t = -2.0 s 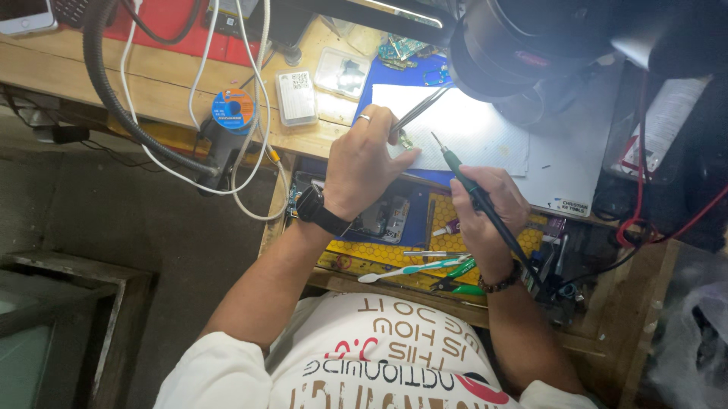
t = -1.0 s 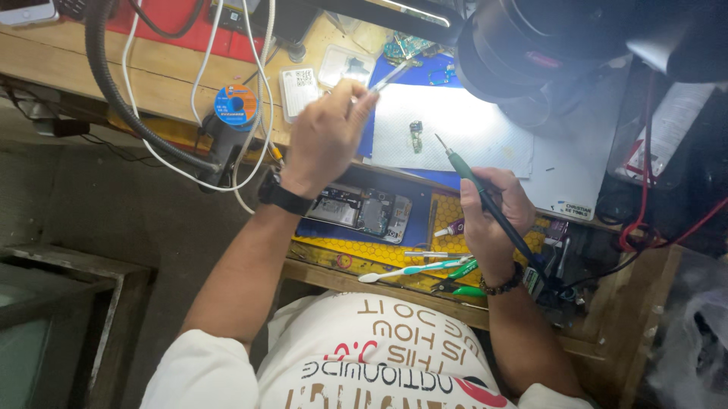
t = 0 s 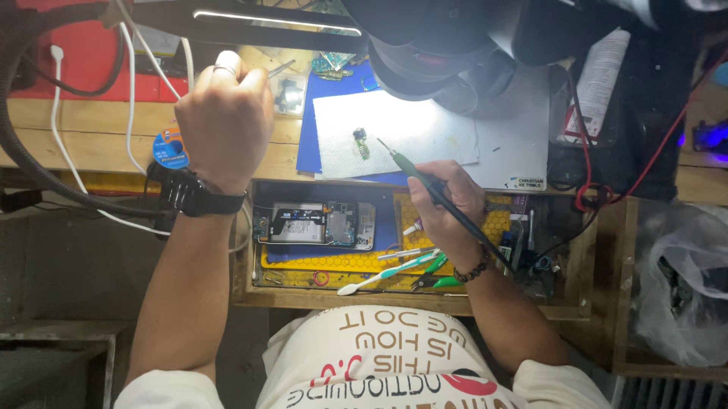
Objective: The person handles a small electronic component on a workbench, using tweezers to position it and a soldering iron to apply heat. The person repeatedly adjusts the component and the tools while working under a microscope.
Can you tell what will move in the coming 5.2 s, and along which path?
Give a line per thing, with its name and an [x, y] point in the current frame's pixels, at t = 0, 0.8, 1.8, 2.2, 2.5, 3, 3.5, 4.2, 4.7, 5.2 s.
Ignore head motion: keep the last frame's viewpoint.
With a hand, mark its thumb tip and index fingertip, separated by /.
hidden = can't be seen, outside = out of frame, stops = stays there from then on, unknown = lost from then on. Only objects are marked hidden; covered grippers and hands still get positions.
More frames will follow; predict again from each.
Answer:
curved metal tweezers: [266, 75] [322, 170] stops
left hand: [262, 79]/[253, 93] [319, 177]/[318, 167] [323, 182]/[324, 169] stops
right hand: [412, 180]/[420, 168] [415, 179]/[422, 171] [401, 187]/[406, 175] stops

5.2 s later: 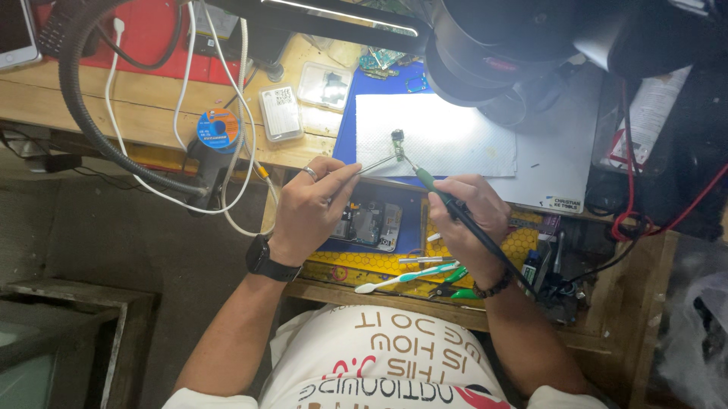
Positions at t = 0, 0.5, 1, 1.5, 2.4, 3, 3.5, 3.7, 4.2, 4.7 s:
green and black soldering iron: [458, 211] [457, 212] [454, 212] [453, 213] [485, 209] [538, 350] [548, 344] [539, 345] [526, 332] [489, 218]
right hand: [434, 194]/[441, 184] [433, 195]/[441, 184] [431, 195]/[439, 182] [429, 195]/[436, 184] [461, 197]/[466, 184] outside/[532, 379] [551, 392]/[528, 371] [561, 393]/[529, 375] [529, 374]/[508, 351] [460, 204]/[454, 180]

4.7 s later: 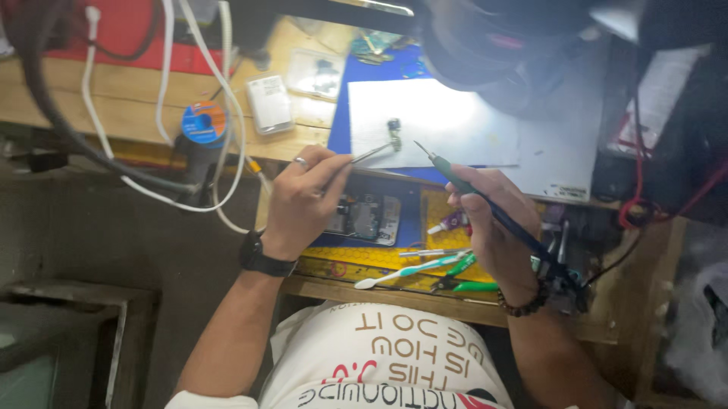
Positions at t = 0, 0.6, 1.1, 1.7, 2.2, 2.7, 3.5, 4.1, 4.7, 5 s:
green and black soldering iron: [491, 208] [471, 196] stops
right hand: [461, 194]/[454, 169] [443, 173]/[449, 168] stops

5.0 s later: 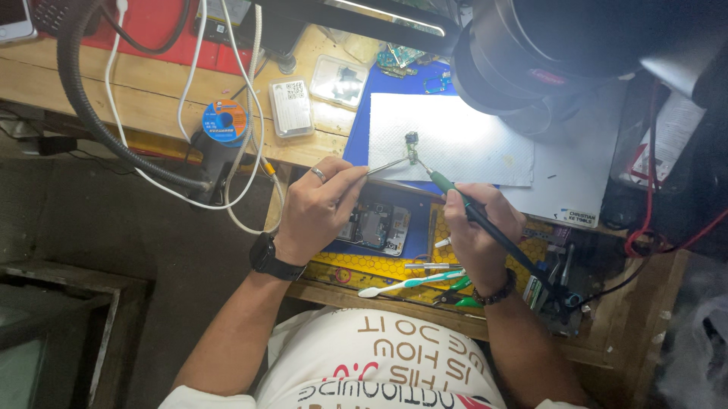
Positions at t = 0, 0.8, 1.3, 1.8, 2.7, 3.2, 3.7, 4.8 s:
curved metal tweezers: [369, 173] [369, 172] [379, 174] [378, 174] [372, 170] [336, 203] [330, 152] [367, 110]
green and black soldering iron: [478, 217] [477, 218] [473, 222] [473, 222] outside hidden hidden hidden
left hand: [361, 181]/[364, 168] [362, 181]/[365, 168] [361, 182]/[365, 170] [359, 184]/[364, 171] [351, 173]/[353, 159] [322, 209]/[322, 192] [318, 168]/[320, 147] [347, 129]/[348, 109]
right hand: [452, 192]/[460, 188] [453, 193]/[461, 191] [448, 197]/[457, 192] [446, 196]/[456, 193] outside outside outside [477, 285]/[487, 268]

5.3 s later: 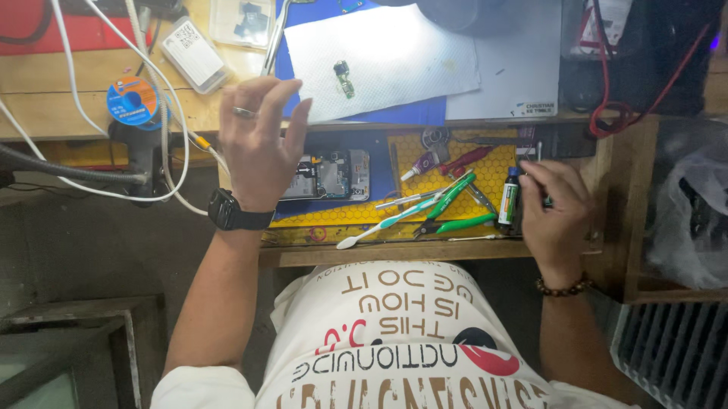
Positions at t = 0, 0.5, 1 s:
left hand: [304, 99]/[294, 83] [323, 150]/[322, 148] [349, 213]/[348, 206]
right hand: [526, 179]/[531, 171] [514, 201]/[515, 194] [415, 240]/[407, 224]

